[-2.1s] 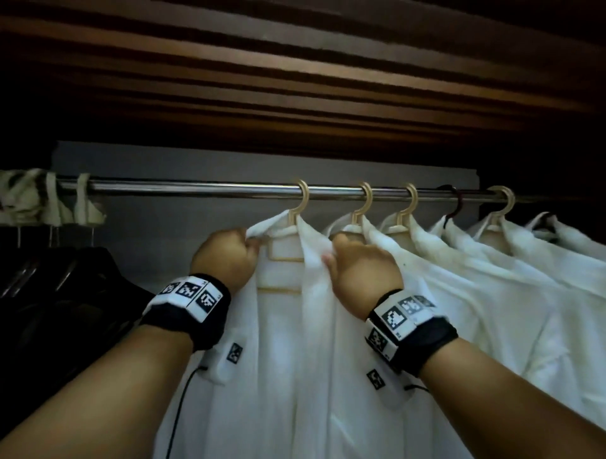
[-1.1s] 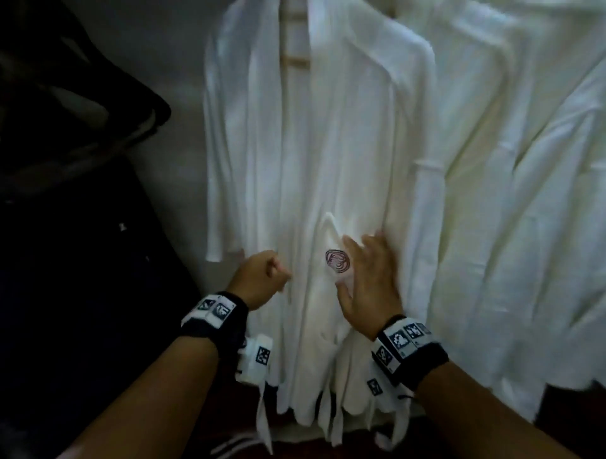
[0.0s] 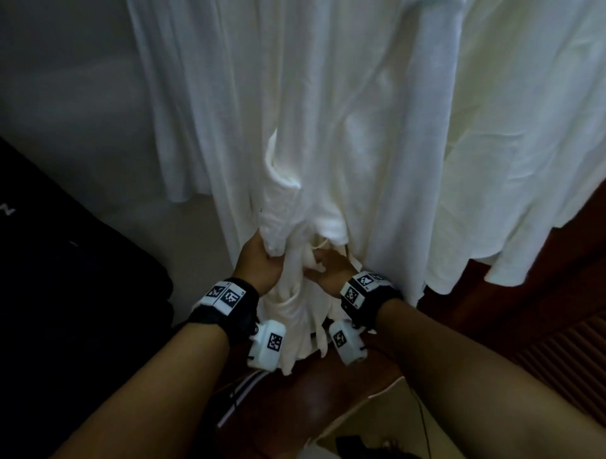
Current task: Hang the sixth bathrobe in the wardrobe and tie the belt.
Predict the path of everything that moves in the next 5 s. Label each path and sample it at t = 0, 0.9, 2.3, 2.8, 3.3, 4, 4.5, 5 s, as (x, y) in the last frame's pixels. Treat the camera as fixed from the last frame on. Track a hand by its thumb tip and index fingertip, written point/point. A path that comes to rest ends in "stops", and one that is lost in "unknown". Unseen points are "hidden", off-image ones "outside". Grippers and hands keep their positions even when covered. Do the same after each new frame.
white bathrobe with pocket logo: (298, 142) (300, 139) (290, 160) (286, 151) (303, 175) (319, 185) (297, 193) (260, 176)
left hand: (294, 239)/(288, 230) (244, 190)/(226, 180) (209, 245)/(215, 243) (185, 273)/(176, 266) (229, 310)/(247, 299) (356, 353)/(333, 367) (323, 349)/(321, 350) (266, 340)/(263, 344)
right hand: (296, 269)/(304, 256) (286, 258)/(281, 262) (342, 254)/(345, 268) (364, 258)/(364, 265) (405, 293)/(383, 289) (360, 412)/(402, 379) (340, 347)/(346, 283) (309, 306)/(271, 265)

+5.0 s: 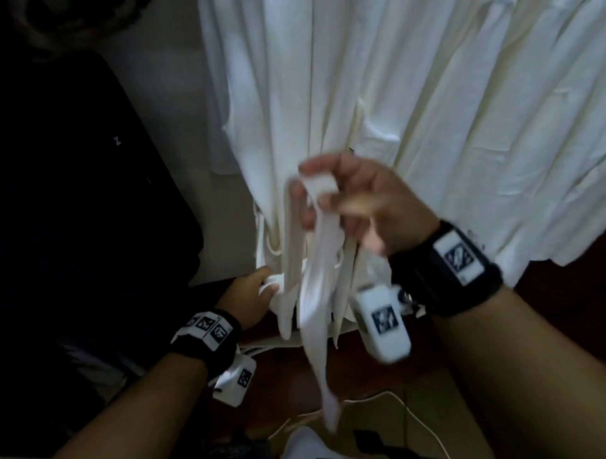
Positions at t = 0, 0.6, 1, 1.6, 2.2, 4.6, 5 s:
white bathrobe with pocket logo: (303, 142) (301, 158) (302, 168) (302, 166) (304, 161) hidden hidden
left hand: (276, 283)/(272, 285) (260, 295)/(253, 307) (261, 297)/(253, 307) (269, 297)/(262, 309) (273, 285)/(270, 294) unknown
right hand: (318, 207)/(301, 175) (294, 297)/(289, 297) (310, 245)/(319, 229) (332, 248)/(319, 241) (300, 310)/(299, 286) unknown

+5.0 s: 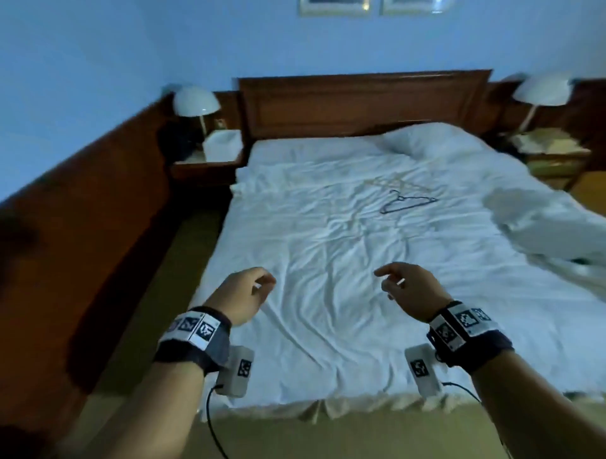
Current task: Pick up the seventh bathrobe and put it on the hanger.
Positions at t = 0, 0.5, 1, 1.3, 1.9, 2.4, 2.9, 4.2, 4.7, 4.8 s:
white bathrobe with collar logo: (563, 237) (563, 237) (563, 237) (563, 237) outside outside (460, 214) (422, 259) stops
left hand: (273, 287)/(276, 288) (456, 228)/(456, 232) (550, 217)/(550, 221) (596, 221)/(596, 225) (574, 239)/(581, 234) (542, 251)/(552, 252) (364, 192)/(366, 192) (378, 252)/(368, 240) (392, 257)/(383, 253) (397, 258)/(386, 242)
right hand: (382, 283)/(373, 277) (547, 264)/(538, 259) outside outside outside (575, 246)/(563, 251) (430, 215)/(421, 211) (390, 217)/(384, 207) (406, 225)/(406, 226) (417, 230)/(414, 231)

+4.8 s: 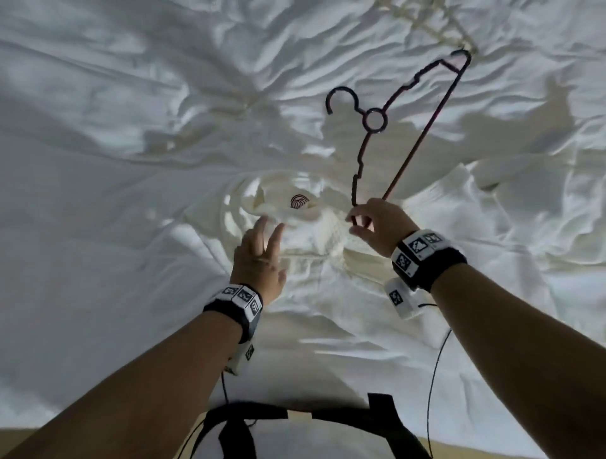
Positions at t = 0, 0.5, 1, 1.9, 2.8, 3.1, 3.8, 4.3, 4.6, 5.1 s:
white bathrobe with collar logo: (341, 260) (352, 267) (325, 351) outside outside outside outside outside outside outside
dark red plastic hanger: (398, 131) (466, 185) (224, 250) outside (483, 324) (396, 355) (404, 390) (354, 398) (334, 405) (425, 352)
left hand: (283, 274)/(278, 227) (275, 289)/(291, 288) (93, 422)/(113, 430) (194, 400)/(187, 391) outside outside outside outside outside (169, 439)/(187, 410)
right hand: (350, 227)/(349, 220) (393, 293)/(386, 284) (211, 401)/(219, 344) outside/(566, 406) outside outside outside/(449, 447) outside/(390, 444) outside (481, 456)/(503, 427)

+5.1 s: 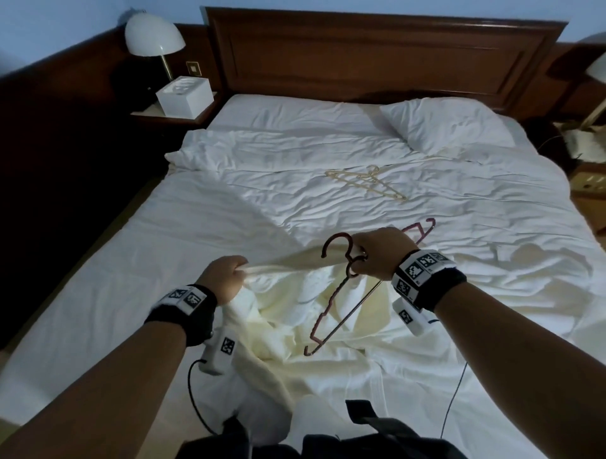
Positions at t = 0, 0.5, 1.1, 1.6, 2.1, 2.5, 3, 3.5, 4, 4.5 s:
white bathrobe with collar logo: (317, 331) (325, 341) (323, 360) (317, 385) (287, 366) (290, 377) (296, 359) (313, 363) (157, 341) hidden
dark red plastic hanger: (358, 282) (358, 296) (329, 339) (305, 341) (270, 331) (244, 346) (229, 314) (222, 332) outside hidden
left hand: (243, 273)/(248, 275) (262, 272)/(273, 263) (285, 295)/(290, 279) (284, 286)/(283, 281) (268, 302)/(271, 299) (244, 339)/(245, 312) (219, 313)/(215, 301) (224, 319)/(213, 311) outside unknown
right hand: (353, 262)/(361, 254) (350, 274)/(362, 267) (325, 306)/(338, 320) (302, 310)/(315, 322) (275, 307)/(283, 311) (259, 315)/(257, 294) (307, 289)/(296, 275) (241, 302)/(259, 282) outside unknown

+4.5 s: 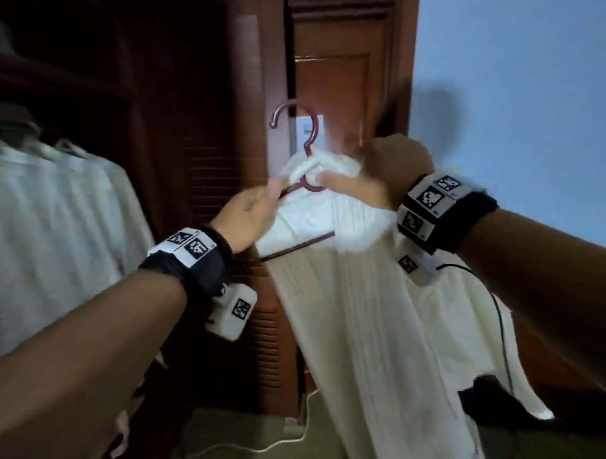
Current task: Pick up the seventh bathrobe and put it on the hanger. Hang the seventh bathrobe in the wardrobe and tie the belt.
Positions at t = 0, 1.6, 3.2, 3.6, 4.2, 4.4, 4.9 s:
white bathrobe with collar logo: (383, 317) outside outside outside outside outside outside
dark red plastic hanger: (305, 203) outside hidden outside outside outside outside
white bathrobe: hidden hidden (14, 165) (18, 169) (33, 170) (35, 160) outside
beige plastic hanger: hidden outside hidden (11, 134) (23, 133) hidden hidden
white bathrobe: hidden outside hidden (51, 184) (61, 184) (64, 183) hidden
left hand: (291, 183)/(287, 211) outside outside outside outside outside outside
right hand: (317, 180)/(364, 183) outside unknown

